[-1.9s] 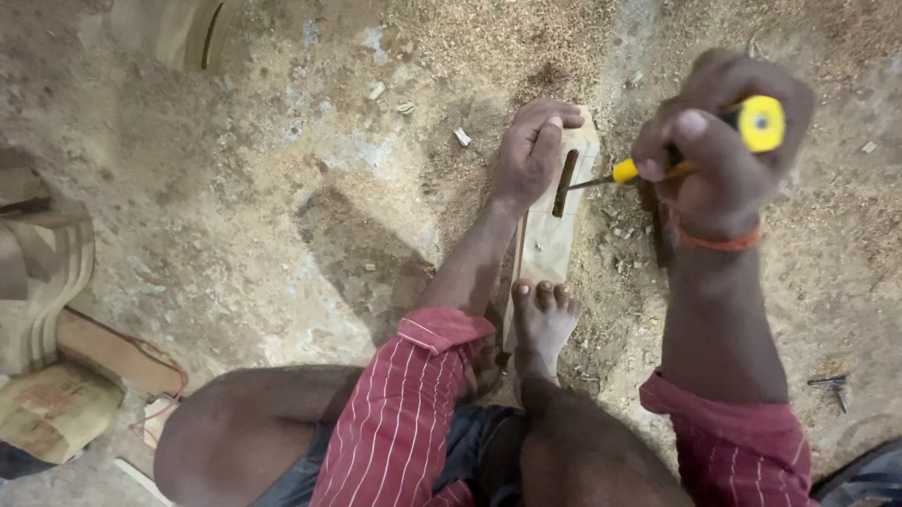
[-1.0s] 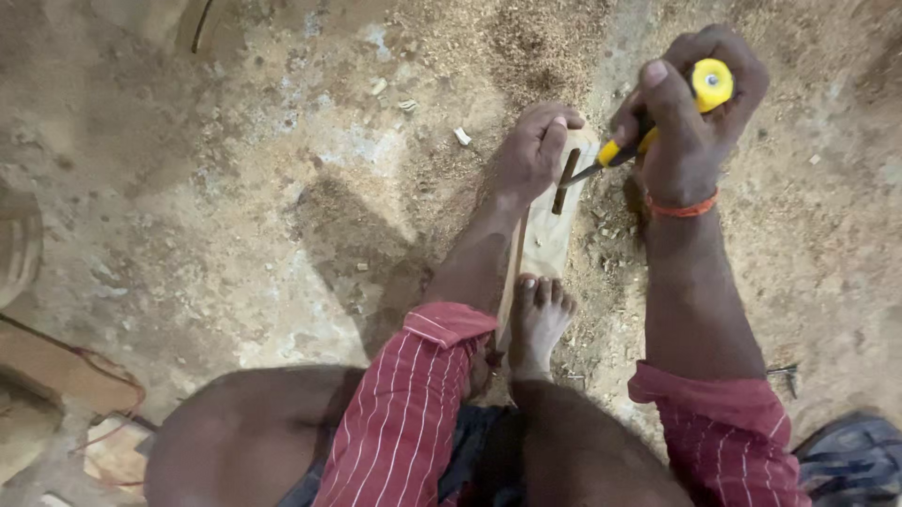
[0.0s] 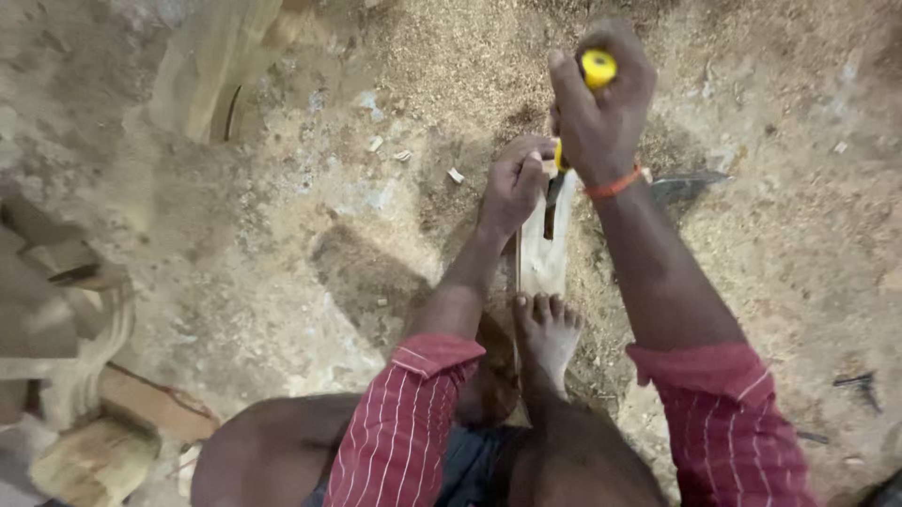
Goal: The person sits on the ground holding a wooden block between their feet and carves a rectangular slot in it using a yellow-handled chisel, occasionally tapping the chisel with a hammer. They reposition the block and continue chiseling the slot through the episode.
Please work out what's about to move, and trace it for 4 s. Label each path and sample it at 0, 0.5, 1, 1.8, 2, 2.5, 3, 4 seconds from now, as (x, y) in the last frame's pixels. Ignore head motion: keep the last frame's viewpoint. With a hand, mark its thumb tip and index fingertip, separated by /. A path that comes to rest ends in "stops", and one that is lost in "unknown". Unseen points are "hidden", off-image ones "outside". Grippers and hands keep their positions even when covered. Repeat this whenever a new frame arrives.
yellow and black handled chisel: (567, 145) (570, 112) (573, 123) (578, 132) (577, 129) (560, 203) (585, 120) (582, 110)
left hand: (535, 154)/(555, 151) (584, 140)/(580, 90) (617, 94)/(602, 114) (624, 83)/(623, 91) (618, 83)/(612, 99) (625, 75)/(625, 91) (624, 70)/(626, 87) (615, 90)/(610, 97)
right hand: (564, 49)/(574, 65) (553, 61)/(566, 70) (710, 218)/(725, 205) (534, 331)/(536, 310) (522, 326)/(531, 298) (523, 312)/(530, 287) (520, 305)/(526, 281) (520, 302)/(525, 281)

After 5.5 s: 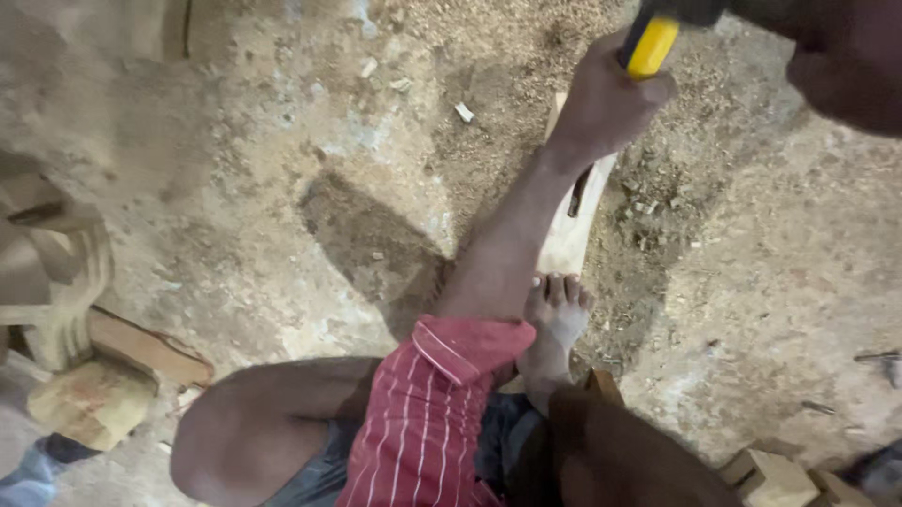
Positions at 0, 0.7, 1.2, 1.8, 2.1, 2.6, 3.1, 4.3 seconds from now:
yellow and black handled chisel: (630, 82) (637, 97) (612, 133) (613, 248) (609, 137) (599, 140) (713, 285) (653, 245)
adze-style hammer with wooden handle: (719, 11) (681, 158) stops
curved wooden block with slot: (571, 221) (571, 221) (564, 232) (560, 235) (560, 237) (552, 233) (554, 233) (506, 203)
left hand: (672, 81)/(668, 74) (654, 99)/(659, 85) (586, 118)/(598, 132) (583, 120)/(602, 129) (575, 125)/(598, 123) (567, 114)/(587, 121) (573, 115)/(593, 121) (616, 251)/(670, 197)
right hand: (623, 167)/(618, 142) (717, 102)/(753, 86) (634, 31)/(638, 61) (637, 245)/(623, 251) (644, 23)/(626, 68) (633, 61)/(638, 72) (859, 375)/(801, 350) (671, 256)/(719, 243)

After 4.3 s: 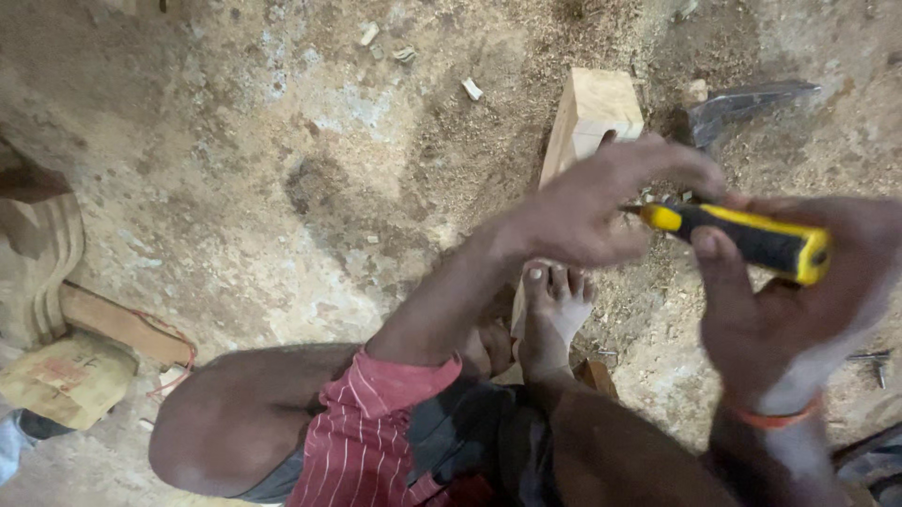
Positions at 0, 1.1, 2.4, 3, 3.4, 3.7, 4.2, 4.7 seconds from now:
yellow and black handled chisel: (698, 225) (630, 294) (666, 285) (655, 288) (645, 263) (661, 189) (680, 195) (675, 188)
left hand: (645, 233)/(711, 174) (691, 331)/(665, 322) (744, 303)/(720, 286) (713, 307)/(693, 296) (691, 281)/(674, 272) (689, 217)/(674, 205) (694, 225)/(709, 211) (690, 229)/(695, 210)
right hand: (717, 238)/(775, 225) (630, 376)/(631, 375) (692, 335)/(701, 307) (669, 347)/(678, 322) (713, 355)/(733, 288) (733, 287)/(740, 252) (654, 234)/(752, 174) (657, 234)/(719, 197)

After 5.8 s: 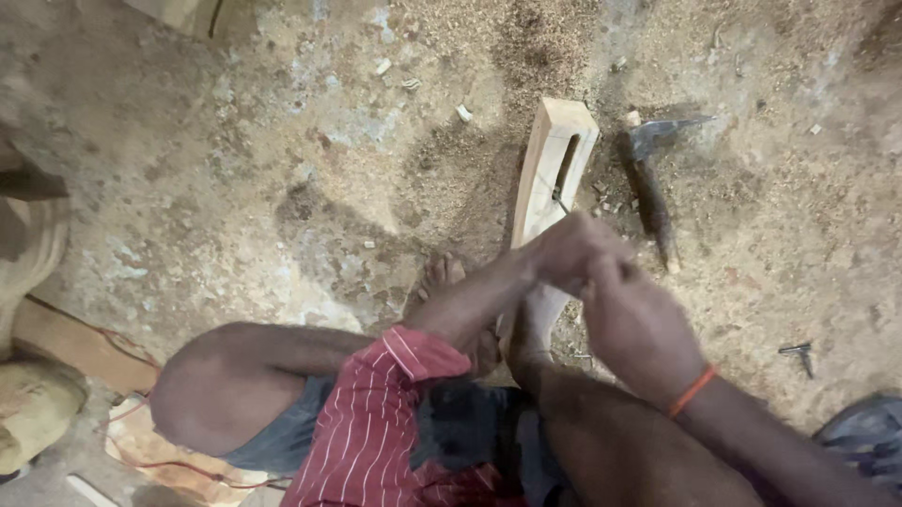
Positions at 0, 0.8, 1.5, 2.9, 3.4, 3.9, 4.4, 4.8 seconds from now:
yellow and black handled chisel: (592, 253) (547, 285) (622, 254) (599, 295) (608, 265) (649, 198) (579, 262) (564, 263)
left hand: (633, 290)/(629, 276) (571, 300)/(569, 294) (632, 274)/(643, 262) (622, 309)/(614, 303) (629, 294)/(619, 268) (685, 220)/(689, 196) (618, 269)/(607, 263) (586, 280)/(585, 274)
right hand: (588, 288)/(601, 274) (534, 340)/(555, 308) (645, 258)/(635, 269) (604, 327)/(598, 318) (631, 279)/(614, 284) (679, 183)/(650, 194) (566, 277)/(583, 275) (545, 297)/(558, 285)

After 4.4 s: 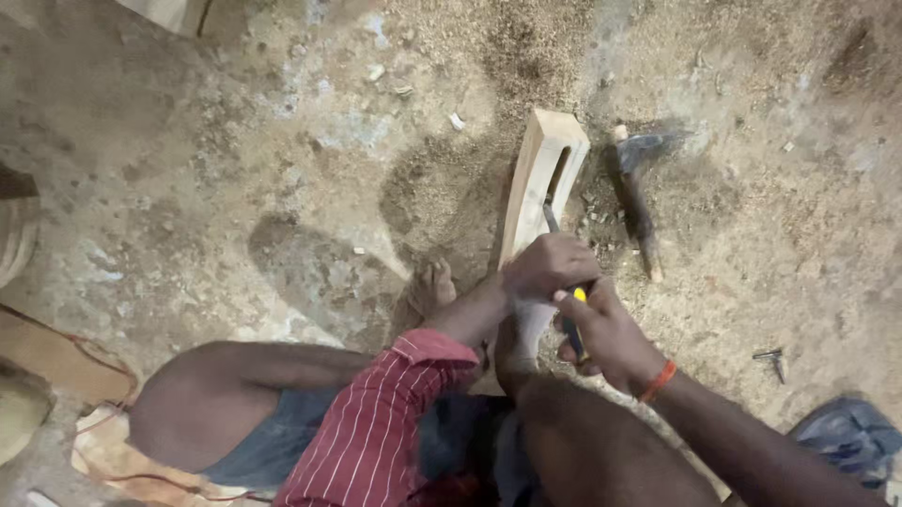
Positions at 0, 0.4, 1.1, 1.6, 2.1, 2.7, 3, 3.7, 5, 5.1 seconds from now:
yellow and black handled chisel: (568, 277) (553, 277) (543, 285) (532, 274) (572, 288) (577, 264) (580, 261) (584, 255) (598, 245) (600, 246)
adze-style hammer with wooden handle: (633, 183) (633, 183) (633, 183) (633, 183) (633, 183) (633, 183) (633, 183) (625, 213) (785, 423) (718, 326)
left hand: (605, 285)/(595, 278) (573, 295)/(573, 289) (551, 278)/(555, 268) (543, 275)/(544, 264) (583, 302)/(591, 281) (628, 283)/(605, 272) (631, 264)/(598, 271) (621, 250)/(600, 258) (629, 248)/(618, 242) (619, 245)/(612, 233)
right hand: (556, 293)/(572, 290) (534, 311)/(547, 299) (530, 319)/(524, 319) (525, 329)/(529, 310) (580, 307)/(567, 325) (672, 253)/(653, 267) (636, 251)/(664, 225) (611, 254)/(606, 243) (659, 383)/(664, 364) (679, 383)/(683, 374)

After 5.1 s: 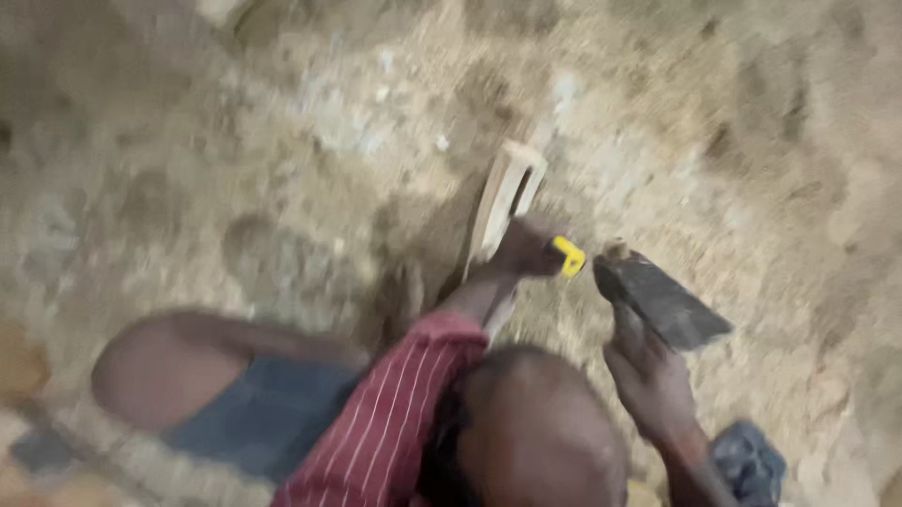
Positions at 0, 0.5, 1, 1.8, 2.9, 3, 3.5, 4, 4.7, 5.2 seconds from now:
yellow and black handled chisel: (554, 248) (554, 243) (558, 242) (543, 243) (527, 281) (529, 285) (538, 282) (548, 263) (599, 252) (560, 300)
adze-style hammer with wooden handle: (641, 310) (680, 305) (643, 294) (578, 296) stops
left hand: (569, 247)/(564, 236) (574, 247)/(573, 237) (570, 249)/(569, 232) (512, 254)/(478, 219) (498, 243)/(474, 217) (497, 244)/(479, 232) (499, 242)/(477, 217) (497, 243)/(479, 220) (497, 241)/(480, 214) (487, 252)/(470, 226)
right hand: (614, 357)/(616, 351) (644, 349)/(648, 335) (614, 336)/(618, 327) (569, 222)/(537, 246) (523, 293)/(519, 295) (526, 293)/(523, 297) (538, 288)/(531, 291) (565, 281)/(543, 255) (607, 274)/(590, 256) (564, 330)/(574, 309)

